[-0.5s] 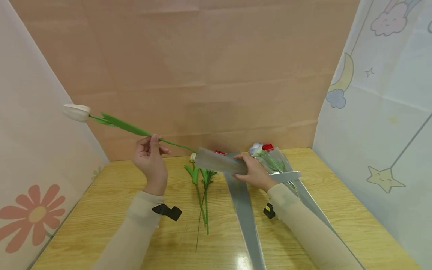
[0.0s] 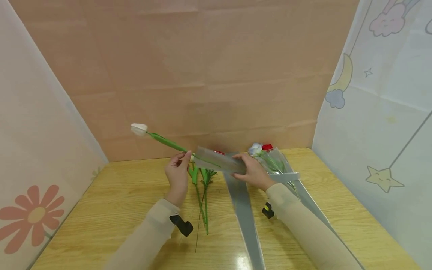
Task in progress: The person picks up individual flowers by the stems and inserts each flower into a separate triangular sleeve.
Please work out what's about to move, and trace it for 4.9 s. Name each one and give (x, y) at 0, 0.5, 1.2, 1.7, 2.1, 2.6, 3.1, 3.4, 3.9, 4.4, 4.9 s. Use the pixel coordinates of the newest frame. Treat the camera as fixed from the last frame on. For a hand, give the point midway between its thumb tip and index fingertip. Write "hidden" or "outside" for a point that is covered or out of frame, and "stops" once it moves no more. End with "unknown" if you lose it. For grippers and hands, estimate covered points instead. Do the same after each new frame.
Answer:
translucent gray triangular sleeve: (233, 165) (233, 165) (233, 162) (234, 159) (233, 159) (234, 159) (234, 160) (234, 160) (236, 170) (236, 177) (233, 171)
white tulip with green stem: (179, 149) (196, 154) (200, 156) (203, 154) (202, 155) (203, 156) (203, 156) (203, 154) (208, 149) (215, 153) (213, 128)
left hand: (191, 153) (205, 159) (204, 156) (195, 157) (203, 163) (206, 159) (205, 156) (207, 156) (207, 158) (207, 156) (203, 135)
right hand: (235, 168) (234, 168) (238, 165) (240, 163) (240, 162) (240, 162) (240, 163) (239, 164) (235, 152) (229, 149) (236, 132)

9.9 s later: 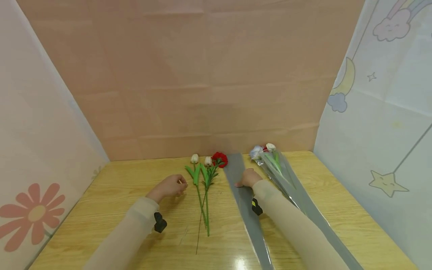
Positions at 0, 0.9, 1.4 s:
translucent gray triangular sleeve: hidden (253, 195) (260, 166)

